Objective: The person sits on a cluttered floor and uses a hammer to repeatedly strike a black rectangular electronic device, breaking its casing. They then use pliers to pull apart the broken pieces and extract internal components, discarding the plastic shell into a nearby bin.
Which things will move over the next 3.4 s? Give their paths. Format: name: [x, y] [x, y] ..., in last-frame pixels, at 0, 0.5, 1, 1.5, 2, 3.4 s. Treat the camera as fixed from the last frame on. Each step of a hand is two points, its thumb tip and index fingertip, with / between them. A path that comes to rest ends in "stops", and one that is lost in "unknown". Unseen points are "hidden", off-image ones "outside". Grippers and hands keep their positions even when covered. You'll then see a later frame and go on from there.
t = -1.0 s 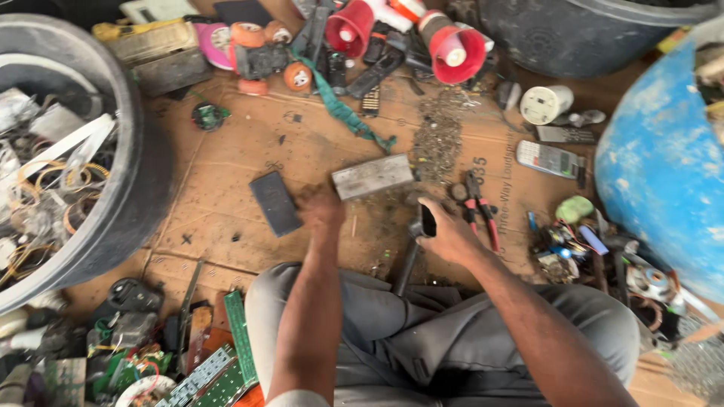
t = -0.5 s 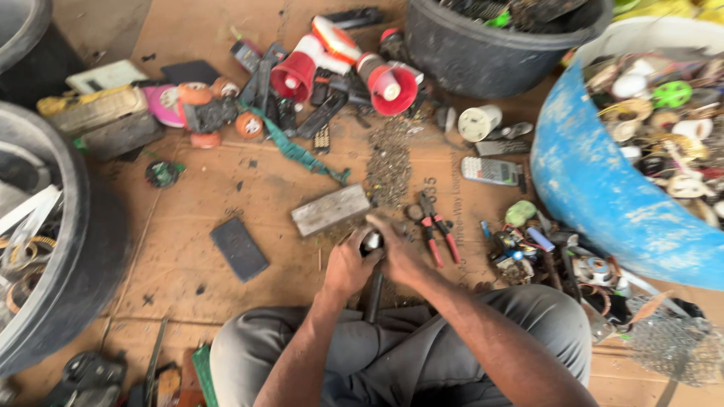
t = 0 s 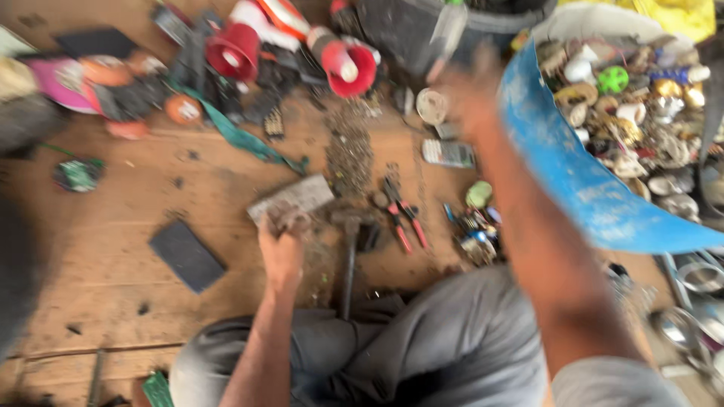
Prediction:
small grey metal component: [284, 217] [313, 214] [320, 222] [345, 233] [334, 228] hidden
small lavender-blue oblong part: [491, 215] [490, 211] [488, 207] [444, 201] hidden [368, 273]
left hand: [302, 218]/[290, 202] [329, 218]/[317, 204] [334, 223]/[320, 209] [354, 226]/[357, 227] [333, 218]/[330, 225] [352, 237]/[357, 249]
right hand: [445, 69]/[447, 74] [479, 217]/[478, 210] [484, 200]/[481, 197] [473, 194]/[471, 195] [358, 259]/[351, 250] [371, 242]/[366, 251]

